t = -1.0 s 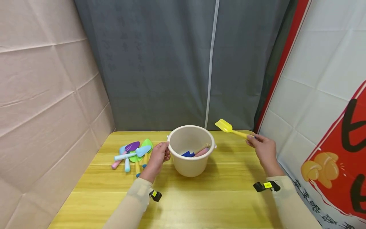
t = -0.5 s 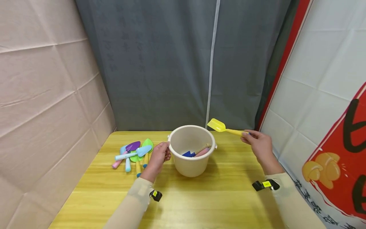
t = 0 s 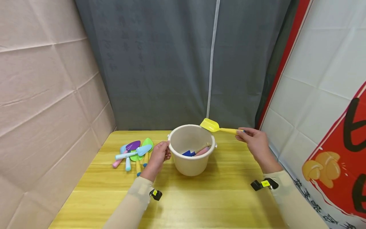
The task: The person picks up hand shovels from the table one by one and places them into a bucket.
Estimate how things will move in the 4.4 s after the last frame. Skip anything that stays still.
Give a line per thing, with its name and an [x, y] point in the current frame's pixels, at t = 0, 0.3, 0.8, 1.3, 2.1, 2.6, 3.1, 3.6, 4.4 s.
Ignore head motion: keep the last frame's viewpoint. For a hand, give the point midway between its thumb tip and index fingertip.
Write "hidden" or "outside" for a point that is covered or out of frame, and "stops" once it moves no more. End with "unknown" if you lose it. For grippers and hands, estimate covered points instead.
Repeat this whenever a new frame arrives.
yellow toy shovel with blue handle tip: [220, 129] [214, 132] [205, 137] [198, 141] [192, 146] [190, 148] stops
right hand: [239, 130] [232, 131] [221, 135] [210, 136] [197, 139] [194, 141] [194, 143] [194, 141] [206, 131]

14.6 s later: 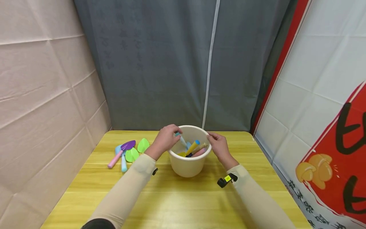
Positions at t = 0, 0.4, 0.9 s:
left hand: [181, 136] [179, 135] [173, 134]

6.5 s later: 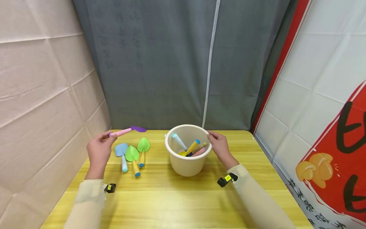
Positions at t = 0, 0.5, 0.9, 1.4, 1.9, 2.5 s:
purple toy shovel with pink handle: [129, 130] [136, 125] [141, 124] [148, 128] [153, 131] [159, 133]
left hand: [111, 133] [115, 128] [119, 127] [126, 127] [132, 128] [143, 127]

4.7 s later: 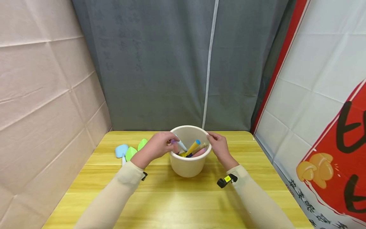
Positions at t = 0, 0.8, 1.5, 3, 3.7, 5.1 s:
purple toy shovel with pink handle: [177, 151] [181, 152] [186, 155] stops
left hand: [177, 146] [183, 154] [177, 149] [142, 163] [138, 162] [128, 142]

